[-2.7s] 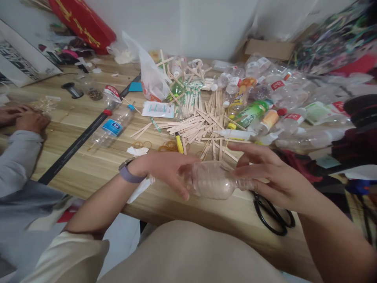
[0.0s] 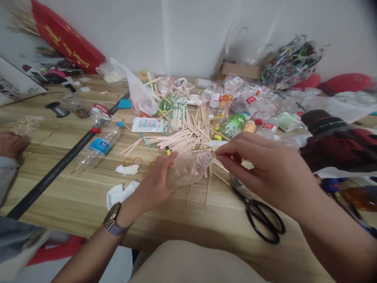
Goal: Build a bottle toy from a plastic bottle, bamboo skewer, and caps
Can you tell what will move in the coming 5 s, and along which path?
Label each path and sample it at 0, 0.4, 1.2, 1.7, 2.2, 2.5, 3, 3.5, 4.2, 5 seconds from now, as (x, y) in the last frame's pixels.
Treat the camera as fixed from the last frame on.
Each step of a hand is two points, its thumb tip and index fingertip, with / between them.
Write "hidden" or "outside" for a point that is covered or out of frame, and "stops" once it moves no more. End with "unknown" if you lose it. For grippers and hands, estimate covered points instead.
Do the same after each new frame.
clear plastic bottle: (186, 168) (186, 169) (187, 172) (191, 173) (190, 174) (193, 176) (194, 172) (195, 167) (194, 164) (187, 161)
thin rubber band: (211, 158) (204, 154) (209, 160) hidden hidden hidden hidden hidden hidden hidden
left hand: (177, 182)/(176, 153) (175, 185)/(177, 155) (173, 186)/(180, 157) (174, 187)/(182, 160) (175, 191)/(183, 160) (176, 192)/(186, 160) (176, 187)/(186, 158) (190, 193)/(189, 150) (190, 188)/(189, 149) (178, 177)/(178, 150)
right hand: (223, 154)/(219, 160) (216, 153)/(207, 154) (208, 160)/(206, 158) (225, 163)/(215, 163) (231, 166)/(219, 166) (233, 164)/(220, 169) (233, 167)/(219, 171) (222, 156)/(215, 157) (232, 148)/(218, 137) (208, 182)/(207, 184)

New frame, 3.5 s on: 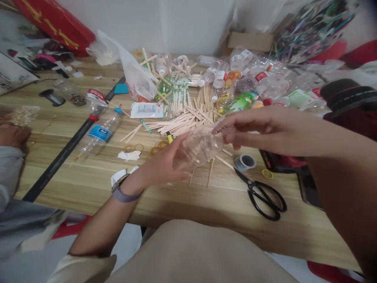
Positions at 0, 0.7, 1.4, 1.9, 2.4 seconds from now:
clear plastic bottle: (197, 149) (196, 147) (189, 145) (183, 145) (179, 147)
left hand: (192, 175)/(191, 133) (192, 171)/(190, 132) (179, 161)/(179, 133) (175, 159)/(173, 133) (172, 160)/(169, 135)
right hand: (227, 135)/(219, 138) (239, 125)/(223, 115) (211, 166)/(209, 168) (217, 165)/(212, 166) unknown

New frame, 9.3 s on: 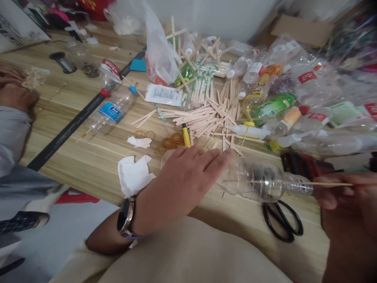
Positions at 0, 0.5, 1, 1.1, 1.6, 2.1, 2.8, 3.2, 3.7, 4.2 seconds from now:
clear plastic bottle: (239, 176) (239, 176) (241, 167) (246, 164) (248, 162) (249, 164) (248, 164) (246, 164) stops
long bamboo skewer: hidden hidden (358, 154) outside outside outside outside outside outside outside
left hand: (209, 171)/(233, 150) (209, 172)/(232, 151) (215, 182)/(232, 147) (219, 186)/(233, 145) (232, 193)/(240, 147) (232, 195)/(239, 150) (230, 195)/(238, 149) (230, 194)/(236, 149) stops

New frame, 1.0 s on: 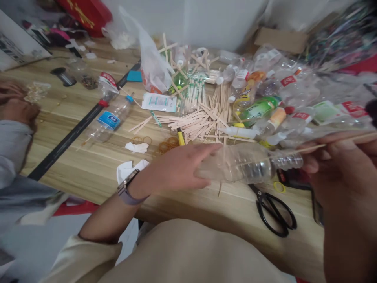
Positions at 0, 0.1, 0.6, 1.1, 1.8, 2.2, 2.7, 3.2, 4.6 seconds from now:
long bamboo skewer: (318, 146) (336, 137) outside (376, 115) (372, 121) (363, 125) (353, 125) (354, 126) (351, 124)
left hand: (208, 180)/(221, 147) (211, 183)/(222, 145) (220, 188)/(228, 147) stops
right hand: (320, 135)/(322, 140) (328, 129)/(333, 137) (347, 117)/(347, 121) (335, 124)/(334, 127) (333, 129)/(326, 138) (330, 130)/(326, 137) (313, 135)/(312, 139) (319, 132)/(318, 139) (315, 131)/(315, 141)

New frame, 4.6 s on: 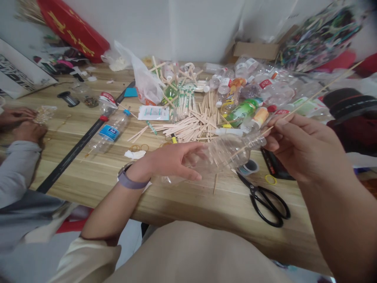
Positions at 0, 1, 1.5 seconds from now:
long bamboo skewer: (290, 115) (282, 110) (287, 112)
left hand: (204, 182)/(209, 147) (212, 183)/(212, 149) (209, 184)/(211, 149)
right hand: (268, 123)/(273, 131) (261, 119)/(265, 124) (268, 118)/(271, 126)

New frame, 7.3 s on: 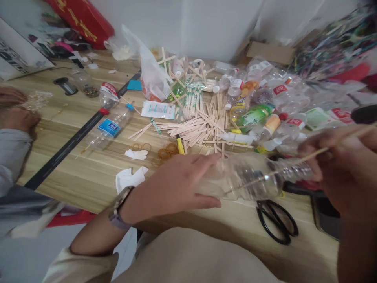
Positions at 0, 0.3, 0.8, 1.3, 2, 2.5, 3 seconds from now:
clear plastic bottle: (233, 178) (214, 182) (209, 191) (198, 194) (196, 194) (188, 194) (187, 195)
long bamboo skewer: hidden (269, 134) (255, 137) (236, 137) (232, 136) (224, 139) (218, 144)
left hand: (220, 204)/(220, 157) (224, 205)/(220, 181) (223, 202)/(222, 183) (227, 171)/(226, 152) (234, 159)/(233, 147) (227, 155)/(225, 150) (226, 152)/(220, 144)

